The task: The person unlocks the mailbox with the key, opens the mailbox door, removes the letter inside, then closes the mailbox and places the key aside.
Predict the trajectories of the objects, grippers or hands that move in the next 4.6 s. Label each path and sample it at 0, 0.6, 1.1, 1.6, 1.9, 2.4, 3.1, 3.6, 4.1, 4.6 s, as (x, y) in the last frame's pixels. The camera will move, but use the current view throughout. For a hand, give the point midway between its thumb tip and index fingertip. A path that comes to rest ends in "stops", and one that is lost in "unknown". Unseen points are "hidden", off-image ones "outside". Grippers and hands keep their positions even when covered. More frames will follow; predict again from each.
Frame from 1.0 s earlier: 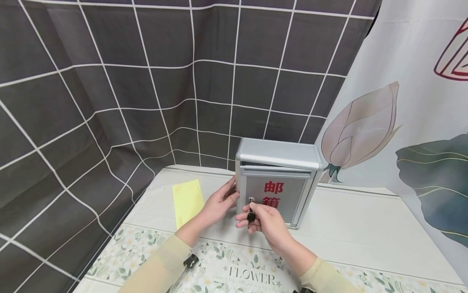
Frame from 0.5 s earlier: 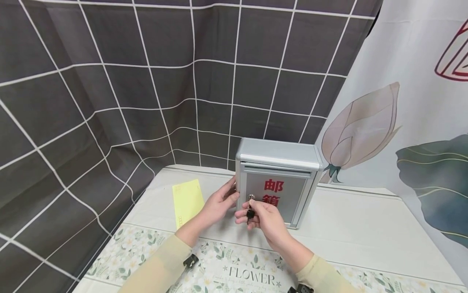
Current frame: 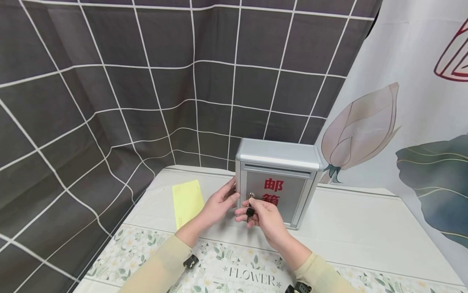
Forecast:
bunch of black-headed keys: (250, 210) (251, 210) (251, 209) (252, 202) (252, 201) (252, 201) (250, 206) (253, 224) (262, 242) (269, 253)
right hand: (248, 203) (248, 204) (247, 205) (249, 206) (250, 207) (253, 206) (252, 211) (249, 221) (260, 240) (266, 253)

